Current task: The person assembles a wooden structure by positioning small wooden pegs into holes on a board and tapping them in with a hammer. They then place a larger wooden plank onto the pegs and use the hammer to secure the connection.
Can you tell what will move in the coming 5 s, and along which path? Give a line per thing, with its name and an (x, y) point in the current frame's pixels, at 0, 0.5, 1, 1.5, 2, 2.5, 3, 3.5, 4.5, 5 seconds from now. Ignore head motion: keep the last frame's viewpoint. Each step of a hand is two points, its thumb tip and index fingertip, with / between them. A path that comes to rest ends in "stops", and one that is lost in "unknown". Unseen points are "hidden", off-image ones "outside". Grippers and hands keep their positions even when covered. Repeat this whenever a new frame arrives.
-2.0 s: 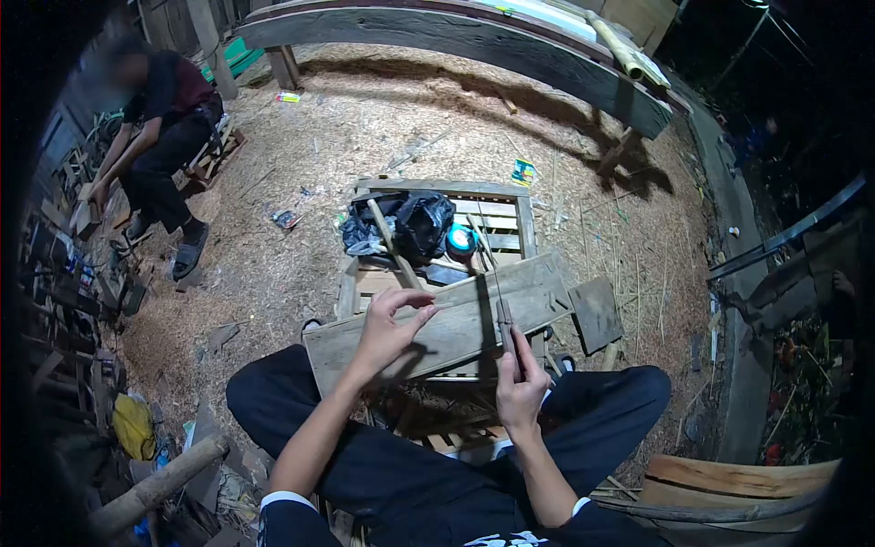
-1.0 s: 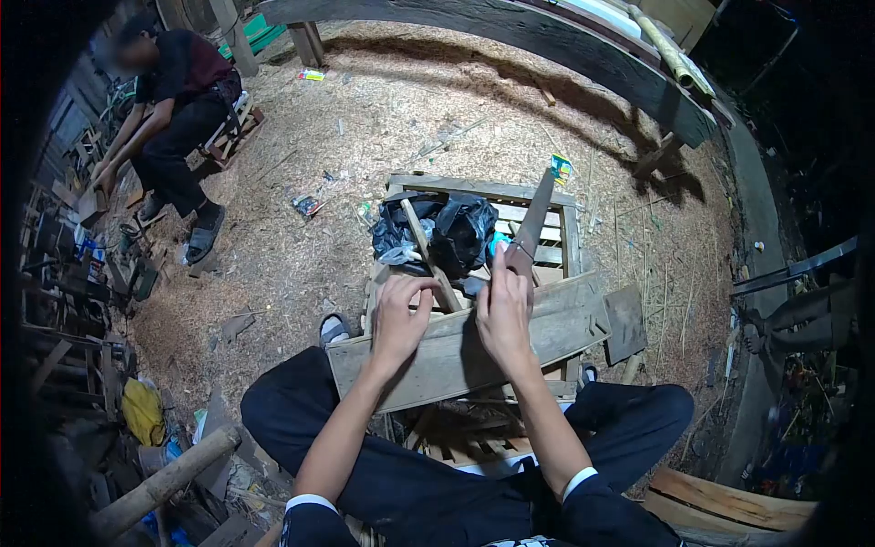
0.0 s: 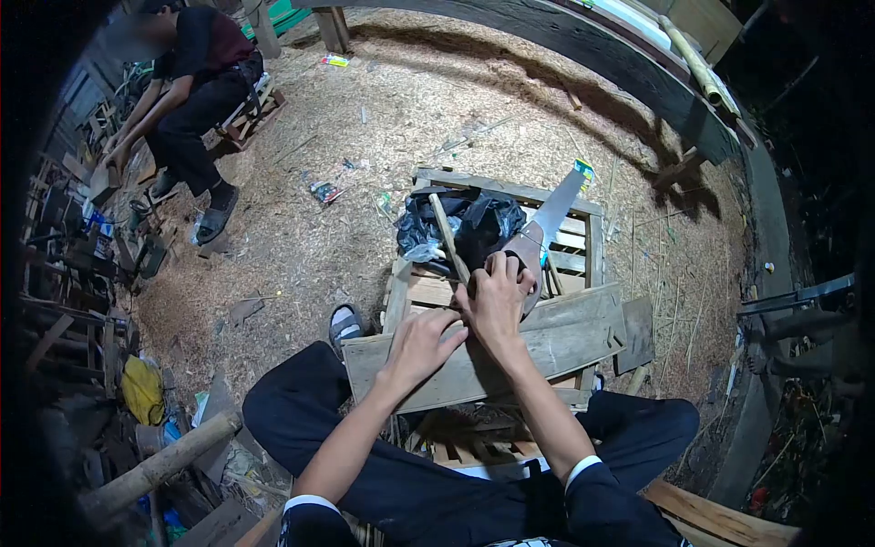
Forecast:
wooden-handled hammer: (450, 242) (409, 226) (568, 290) (613, 362) (594, 366) (623, 362) (604, 365) (601, 365) (590, 364) (621, 366)
left hand: (467, 330)/(459, 315) (443, 337)/(437, 327) (491, 335)/(488, 314) (589, 372)/(600, 334) (589, 366)/(598, 320) stops
right hand: (462, 287)/(477, 277) (438, 259)/(449, 247) (563, 331)/(571, 317) (624, 392)/(629, 375) (620, 394)/(628, 374) (636, 396)/(642, 377) (622, 394)/(631, 374) (619, 393)/(629, 373) (608, 393)/(616, 373) (632, 397)/(646, 377)

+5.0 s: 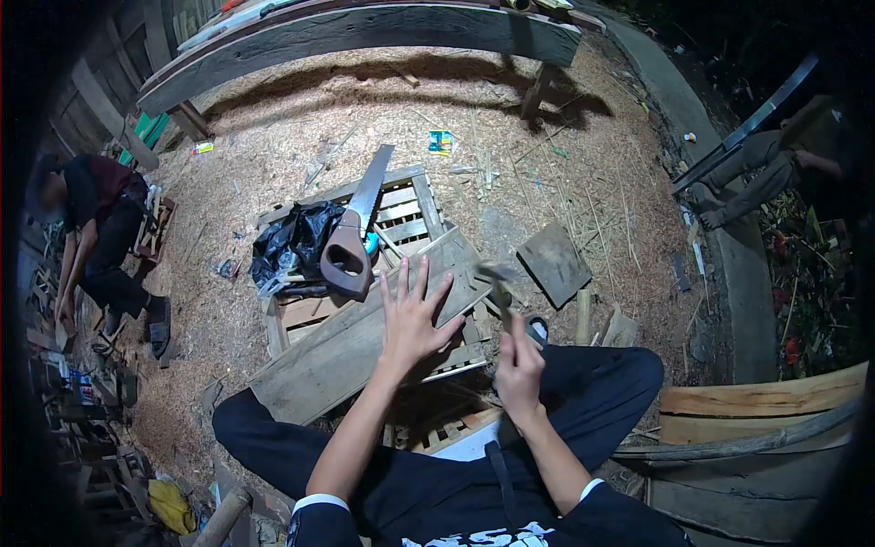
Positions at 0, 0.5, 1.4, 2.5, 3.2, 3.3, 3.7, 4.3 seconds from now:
wooden-handled hammer: (503, 304) (488, 309) (498, 298) (509, 301) (505, 299) (504, 299) (500, 300) (492, 320)
right hand: (505, 331)/(514, 304) (499, 328)/(503, 302) (500, 330)/(505, 300) (513, 324)/(518, 305) (507, 318)/(512, 299) (507, 317)/(512, 298) (502, 320)/(508, 300) (494, 351)/(503, 322)

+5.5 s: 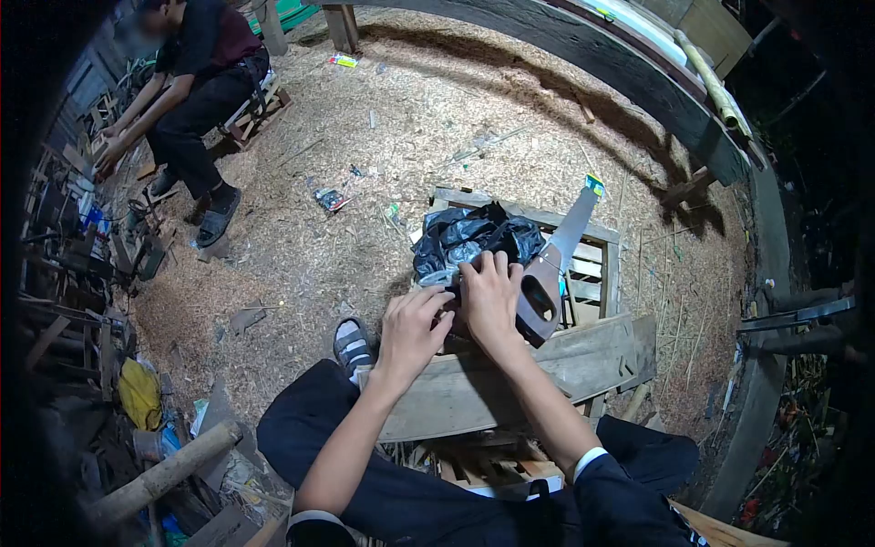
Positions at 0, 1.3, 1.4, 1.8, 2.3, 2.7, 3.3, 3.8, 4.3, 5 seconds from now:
small thin peg: hidden hidden hidden hidden hidden hidden (521, 327) (609, 390) (610, 379) (623, 375)
left hand: (450, 312)/(447, 294) (464, 297)/(462, 274) (463, 291)/(460, 268) (476, 306)/(476, 288) (466, 299)/(466, 281) (455, 295)/(452, 286) (512, 325)/(512, 314) (575, 396)/(586, 380) (608, 381)/(616, 364) (610, 375)/(623, 353)
right hand: (465, 280)/(466, 268) (480, 287)/(476, 269) (483, 283)/(483, 268) (492, 306)/(505, 306) (500, 289)/(508, 265) (497, 308)/(495, 297) (524, 338)/(530, 327) (610, 398)/(616, 396) (613, 379)/(617, 378) (619, 379)/(630, 371)

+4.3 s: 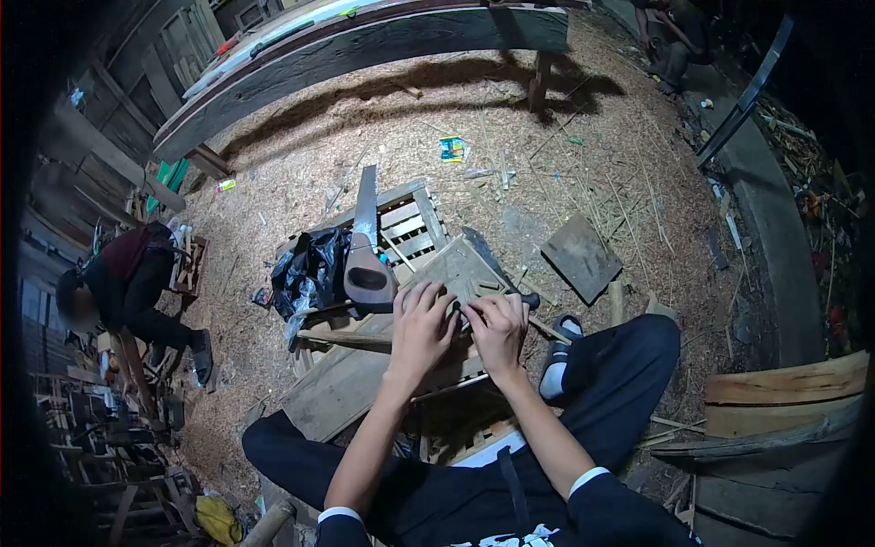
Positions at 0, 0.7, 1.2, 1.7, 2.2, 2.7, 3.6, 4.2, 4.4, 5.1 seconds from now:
left hand: (455, 312)/(451, 292) (464, 305)/(460, 276) (467, 301)/(454, 281) (467, 301)/(459, 287) (464, 298)/(457, 288) (465, 297)/(457, 289) (464, 335)/(458, 309) (310, 327)/(302, 310) (301, 314)/(288, 293) (300, 308)/(286, 288)
right hand: (468, 307)/(473, 302) (476, 303)/(483, 288) (481, 299)/(484, 292) (483, 302)/(486, 294) (481, 303)/(487, 300) (480, 303)/(486, 299) (480, 307)/(485, 292) (368, 342)/(364, 327) (315, 324)/(302, 310) (309, 285)/(309, 282)

